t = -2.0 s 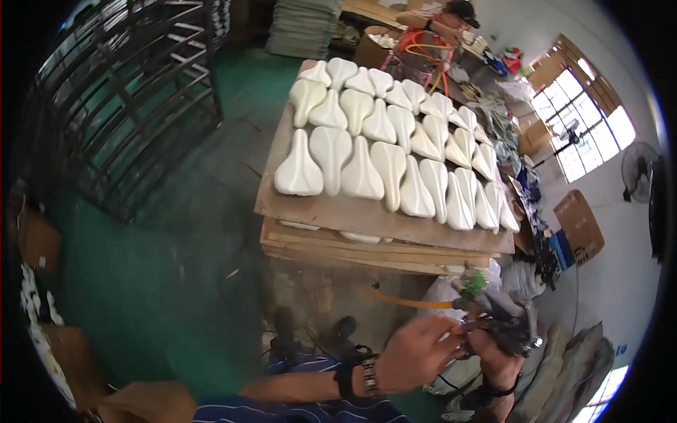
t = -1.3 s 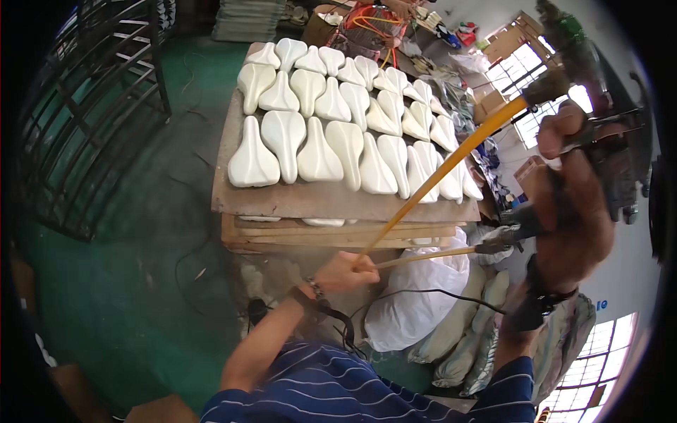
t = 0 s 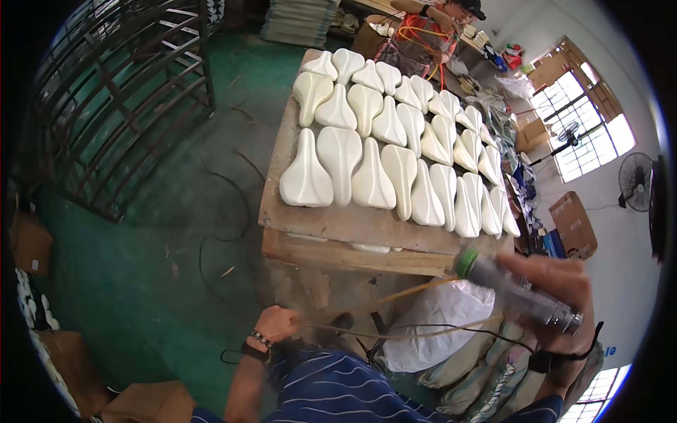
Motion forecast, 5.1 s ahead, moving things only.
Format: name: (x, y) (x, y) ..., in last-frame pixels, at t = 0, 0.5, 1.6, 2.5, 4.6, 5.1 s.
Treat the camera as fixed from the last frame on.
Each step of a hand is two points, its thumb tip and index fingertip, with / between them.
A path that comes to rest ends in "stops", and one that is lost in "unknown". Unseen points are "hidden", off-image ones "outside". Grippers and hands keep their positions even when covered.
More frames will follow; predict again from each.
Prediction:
metal spray gun with green nozzle: (515, 292) (524, 287) (547, 255) (556, 255) (569, 254) (570, 247)
pair of yellow spray hoses: (386, 312) (390, 317) (420, 310) (449, 312) (501, 306) (509, 301)
left hand: (307, 322)/(292, 323) (316, 325)/(298, 326) (363, 328)/(344, 326) (403, 326)/(381, 329) (472, 325)/(454, 329) (489, 323)/(470, 328)
right hand: (503, 323)/(501, 255) (514, 310)/(515, 257) (544, 276)/(540, 236) (555, 276)/(550, 241) (568, 262)/(567, 234) (574, 263)/(565, 236)

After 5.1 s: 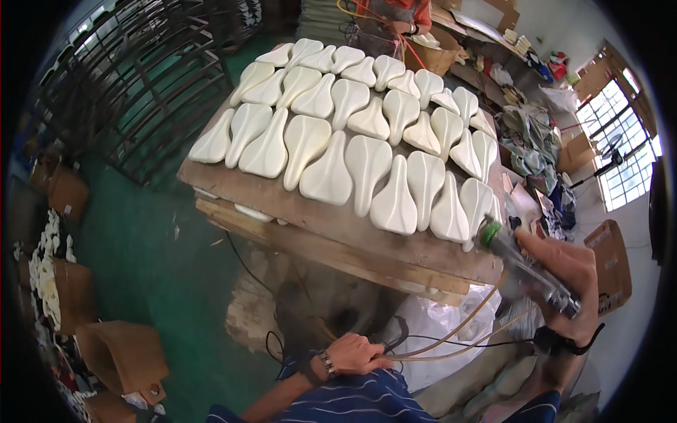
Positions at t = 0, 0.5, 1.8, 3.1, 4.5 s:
metal spray gun with green nozzle: (527, 269) (529, 302) (563, 279) (569, 294) (575, 312)
pair of yellow spray hoses: (444, 347) (454, 350) (489, 341) (489, 348) (503, 360)
left hand: (392, 365)/(369, 360) (409, 370)/(386, 364) (445, 359)/(419, 356) (452, 358)/(424, 354) (473, 368)/(450, 363)
right hand: (526, 312)/(521, 240) (527, 321)/(524, 258) (562, 315)/(556, 261) (570, 323)/(566, 275) (570, 325)/(576, 289)

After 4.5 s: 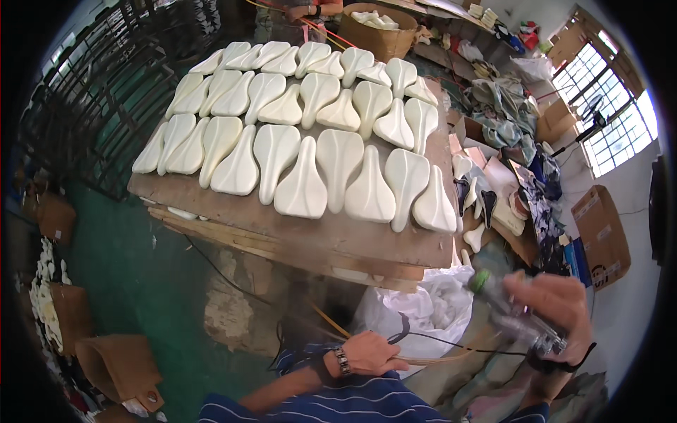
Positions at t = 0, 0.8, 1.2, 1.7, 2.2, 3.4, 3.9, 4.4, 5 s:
metal spray gun with green nozzle: (514, 311) (534, 332) (553, 308) (547, 333) (563, 325) (561, 321) (565, 342) (561, 355) (540, 347)
pair of yellow spray hoses: (450, 357) (453, 356) (464, 355) (458, 356) (471, 366) (467, 364) (465, 375) (462, 373) (442, 372)
left hand: (407, 366)/(383, 359) (412, 362)/(386, 356) (412, 363)/(387, 356) (412, 363)/(388, 355) (420, 370)/(399, 361) (420, 365)/(398, 359) (418, 371)/(396, 362) (418, 369)/(397, 361) (400, 363)/(384, 355)
right hand: (509, 329)/(512, 276) (530, 344)/(532, 292) (546, 334)/(553, 273) (536, 386)/(545, 304) (548, 357)/(563, 300) (557, 349)/(563, 300) (563, 354)/(572, 315) (555, 370)/(566, 333) (531, 359)/(539, 332)

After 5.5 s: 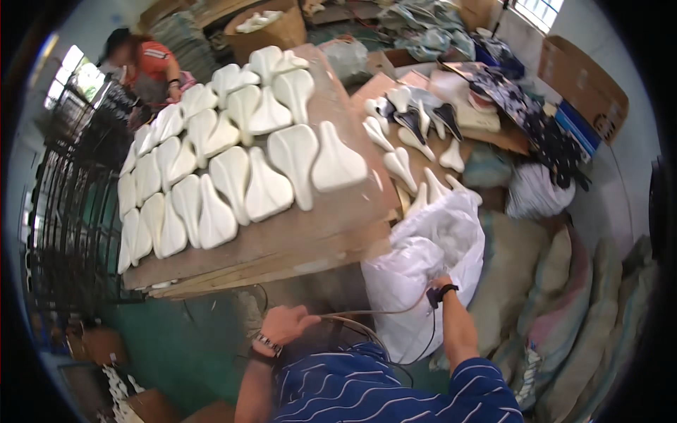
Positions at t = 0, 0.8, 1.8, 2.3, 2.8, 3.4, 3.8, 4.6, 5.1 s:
wooden board of white bicycle saddles: (233, 159) (202, 172) (174, 169) (135, 161) (131, 166) (116, 204) (91, 219) (88, 227) (83, 232)
left hand: (315, 319)/(303, 321) (154, 289)/(172, 294) (136, 306)/(152, 313) (100, 316)/(116, 320) (111, 310)/(126, 317) (95, 327)/(94, 323) (84, 339)/(90, 343) (73, 337)/(76, 333) (70, 337)/(78, 340)
right hand: (430, 271)/(436, 272) (341, 203)/(355, 214) (333, 171)/(335, 179) (300, 226)/(299, 231) (329, 227)/(343, 214) (174, 275)/(168, 260) (125, 266)/(126, 271) (90, 274)/(93, 276) (89, 267)/(91, 270)

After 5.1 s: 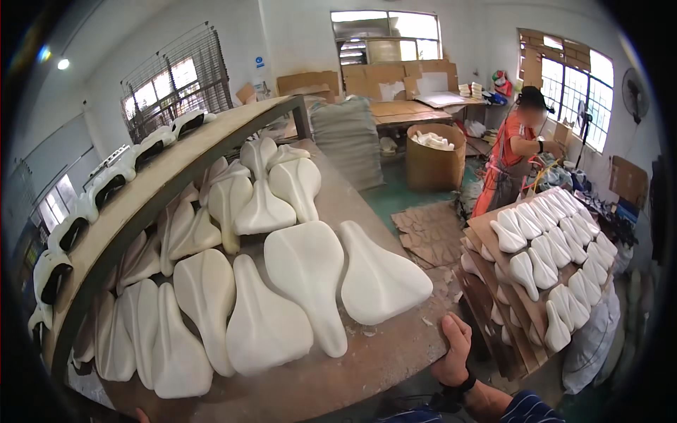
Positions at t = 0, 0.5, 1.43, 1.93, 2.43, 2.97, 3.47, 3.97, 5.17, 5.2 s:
wooden board of white bicycle saddles: (235, 264) (201, 247) (201, 215) (204, 184) hidden hidden hidden hidden hidden hidden
left hand: (133, 409)/outside (142, 376)/(163, 386) (189, 257)/(217, 269) (155, 230)/(169, 231) (168, 225)/(183, 229) outside (452, 417)/(448, 415) outside (607, 370)/(605, 367) (611, 368)/(610, 365)
right hand: (447, 318)/(434, 326) (405, 212)/(393, 223) (301, 141)/(301, 129) (323, 337)/(326, 331) outside outside unknown

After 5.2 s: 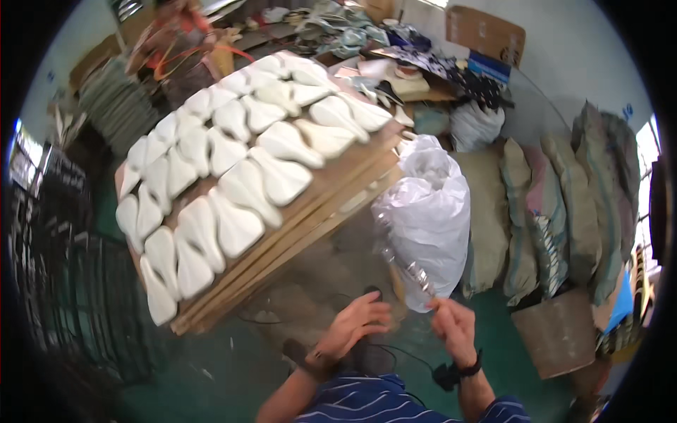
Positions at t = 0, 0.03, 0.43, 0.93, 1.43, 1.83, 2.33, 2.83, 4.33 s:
metal spray gun with green nozzle: (407, 270) (392, 284) (220, 373) outside hidden hidden (121, 412) outside (131, 364)
pair of yellow spray hoses: (398, 288) (378, 295) (264, 374) outside (259, 337) (316, 343) (276, 363) (271, 371) (263, 342)
left hand: (358, 312)/(367, 300) (358, 315)/(371, 301) (267, 411)/(277, 405) outside/(177, 399) (251, 359)/(249, 355) (233, 375)/(233, 376) (229, 387)/(231, 394) (231, 383)/(230, 388) (232, 373)/(230, 380)
right hand: (444, 298)/(430, 298) (432, 323)/(417, 321) outside/(241, 400) outside/(128, 412) unknown

